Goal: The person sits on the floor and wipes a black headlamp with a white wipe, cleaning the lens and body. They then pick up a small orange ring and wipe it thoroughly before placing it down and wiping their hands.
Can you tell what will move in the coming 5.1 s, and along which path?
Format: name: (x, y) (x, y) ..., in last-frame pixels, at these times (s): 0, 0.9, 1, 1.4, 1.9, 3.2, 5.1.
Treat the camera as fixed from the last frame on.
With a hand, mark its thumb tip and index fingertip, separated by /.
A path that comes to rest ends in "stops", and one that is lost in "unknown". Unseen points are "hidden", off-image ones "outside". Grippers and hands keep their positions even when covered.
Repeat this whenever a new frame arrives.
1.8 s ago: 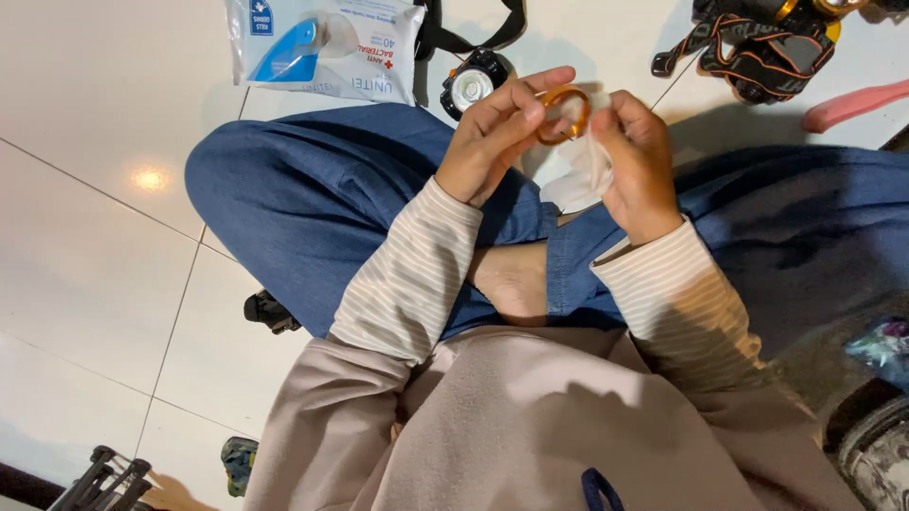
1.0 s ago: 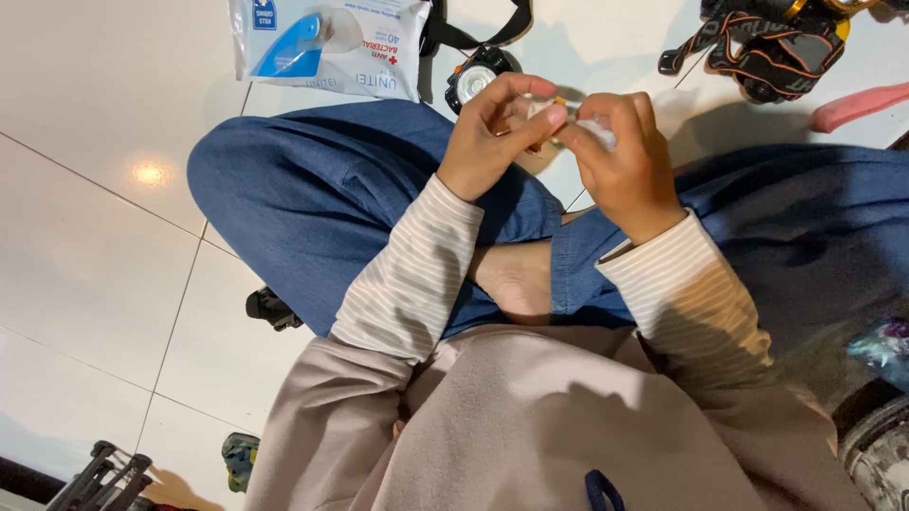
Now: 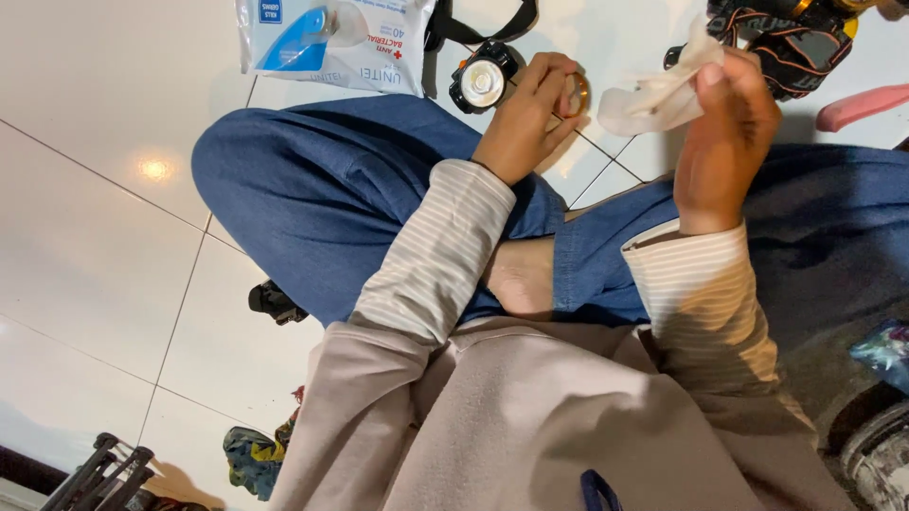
white wet wipe: (660, 92) (619, 94) (640, 87) (629, 87) (732, 52) (608, 72) hidden
left hand: (583, 116)/(571, 93) (576, 81)/(566, 72) (570, 77)/(555, 74) (560, 107)/(551, 89) (533, 192)/(524, 131) (552, 189)/(532, 126) (552, 154)/(556, 116)
right hand: (711, 75)/(704, 66) (675, 92)/(657, 65) (726, 78)/(705, 48) (709, 76)/(684, 38) (753, 73)/(761, 30) (585, 104)/(539, 88) unknown

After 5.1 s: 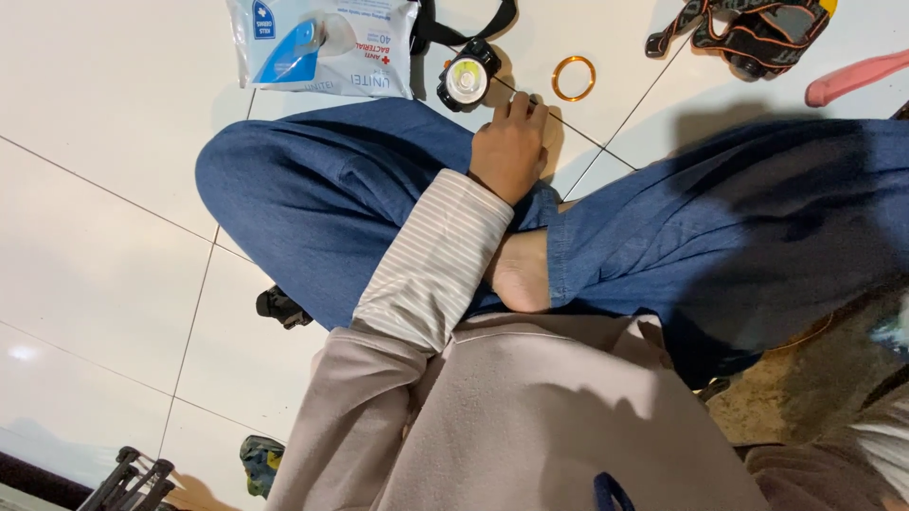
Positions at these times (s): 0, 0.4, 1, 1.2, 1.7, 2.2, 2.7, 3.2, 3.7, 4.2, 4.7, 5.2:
white wet wipe: hidden hidden (630, 92) (635, 79) (577, 93) (595, 93) (578, 101) (598, 93) (572, 115) (576, 99) (567, 130) (567, 120)
clear round lens: hidden hidden (495, 139) (522, 116) (530, 107) (535, 103) (510, 92) (522, 97) (525, 113) (526, 115) (511, 105) (517, 102)
left hand: (537, 147)/(537, 109) (531, 143)/(534, 116) (520, 157)/(511, 125) (512, 114)/(530, 89) (512, 104)/(530, 70) (514, 102)/(535, 74) (488, 88)/(508, 62) (505, 99)/(516, 69) (515, 113)/(511, 76) (520, 116)/(511, 74) (513, 115)/(497, 69) (515, 112)/(500, 72)

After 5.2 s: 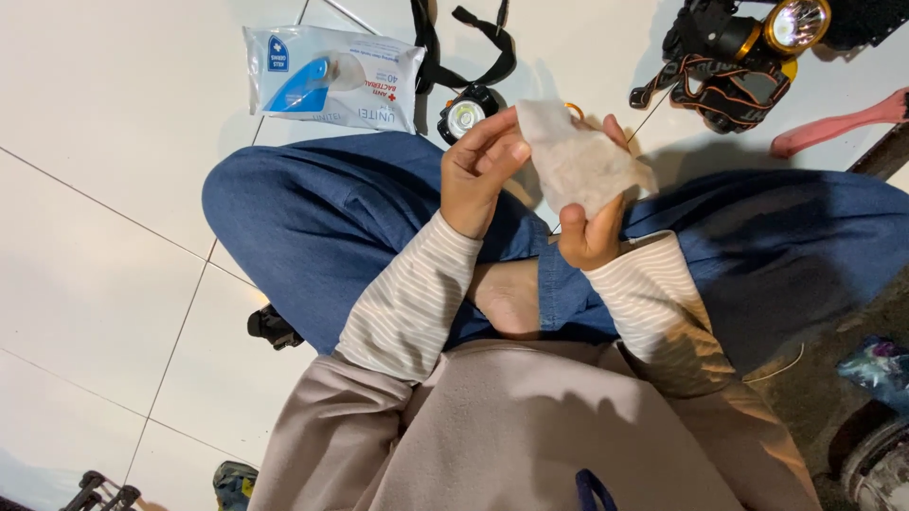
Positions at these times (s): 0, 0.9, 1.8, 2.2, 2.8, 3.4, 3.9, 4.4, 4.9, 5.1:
white wet wipe: (579, 159) (590, 144) (586, 158) (580, 159) (589, 153) (582, 163) (582, 160) (606, 142) stops
clear round lens: (530, 139) (537, 150) (534, 146) (532, 148) (535, 157) (528, 159) (518, 152) (509, 145) (530, 136) (539, 141)
left hand: (527, 148)/(514, 111) (541, 161)/(527, 116) (521, 144)/(520, 113) (522, 144)/(532, 122) (525, 153)/(537, 129) (521, 160)/(530, 130) (511, 154)/(524, 120) (492, 142)/(518, 91) (515, 138)/(526, 111) (534, 149)/(530, 127)
right hand: (560, 208)/(607, 126) (587, 168)/(620, 117) (599, 181)/(624, 119) (582, 190)/(617, 123) (580, 182)/(622, 122) (573, 202)/(591, 151) (579, 194)/(594, 143) (668, 140)/(627, 97) (614, 153)/(613, 107) (554, 160)/(619, 122)

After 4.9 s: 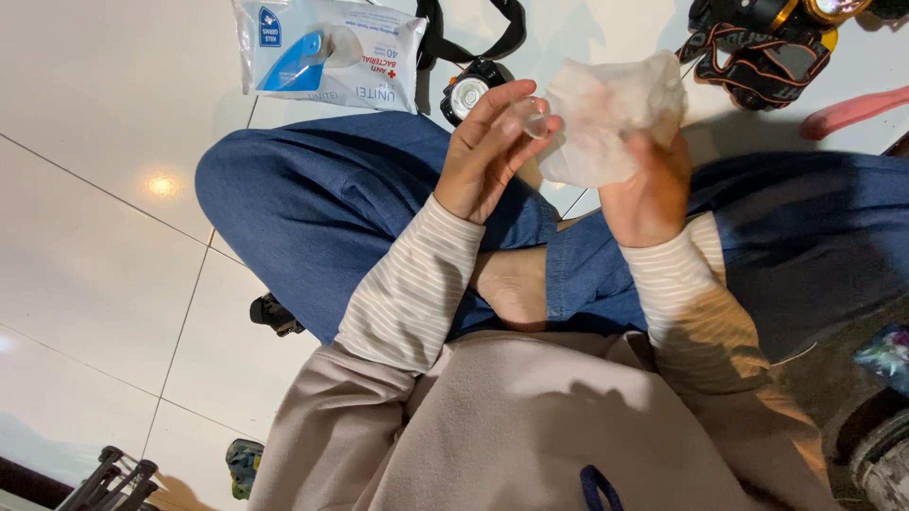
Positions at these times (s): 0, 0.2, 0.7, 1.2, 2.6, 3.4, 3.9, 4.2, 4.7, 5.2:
white wet wipe: (611, 118) (614, 120) (591, 139) (610, 137) (542, 116) (539, 112) (538, 116) (521, 141) (526, 126) (541, 116)
left hand: (518, 119)/(530, 89) (539, 130)/(535, 106) (480, 89)/(546, 76) (480, 93)/(574, 81) (492, 96)/(550, 75) (487, 100)/(527, 80) (485, 91)/(528, 59) (484, 94)/(529, 60) (483, 95)/(549, 70) (474, 96)/(528, 62)
right hand: (625, 135)/(626, 83) (561, 142)/(633, 101) (571, 133)/(609, 86) (610, 117)/(639, 85) (532, 165)/(568, 78) (534, 167)/(533, 117) (532, 164)/(533, 108) (519, 187)/(539, 175) (514, 173)/(533, 127) (528, 162)/(556, 86)

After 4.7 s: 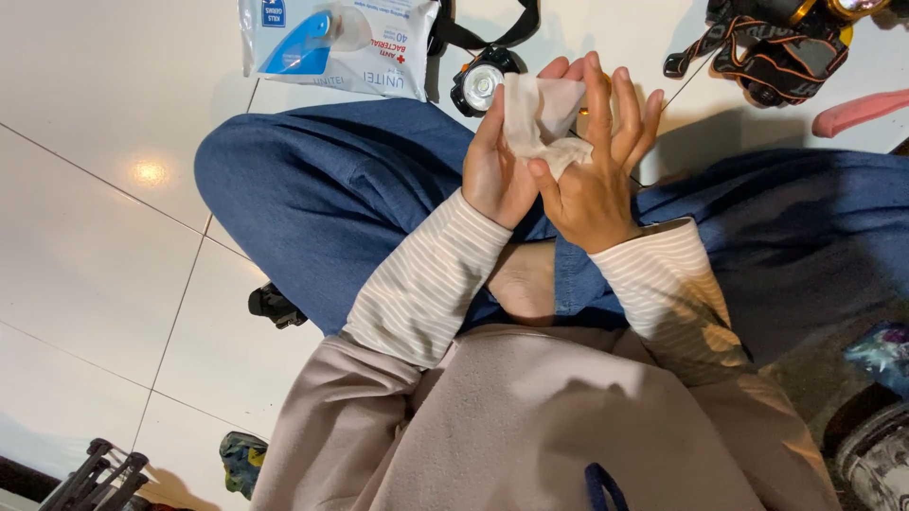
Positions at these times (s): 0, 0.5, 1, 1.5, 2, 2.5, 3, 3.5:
white wet wipe: (544, 121) (561, 111) (556, 110) (541, 117) (592, 97) (701, 37) (657, 33) (657, 33)
clear round lens: hidden hidden hidden hidden (539, 126) (550, 119) (560, 131) (561, 150)
left hand: (500, 87)/(567, 63) (492, 88)/(547, 53) (501, 93)/(558, 63) (482, 86)/(554, 69) (507, 90)/(564, 72) (498, 89)/(562, 52) (483, 86)/(562, 48) (503, 91)/(582, 71)
right hand: (534, 169)/(550, 121) (549, 157)/(578, 79) (545, 160)/(581, 74) (532, 176)/(534, 155) (587, 142)/(634, 53) (700, 57)/(745, 37) (549, 147)/(581, 106) (540, 156)/(565, 121)

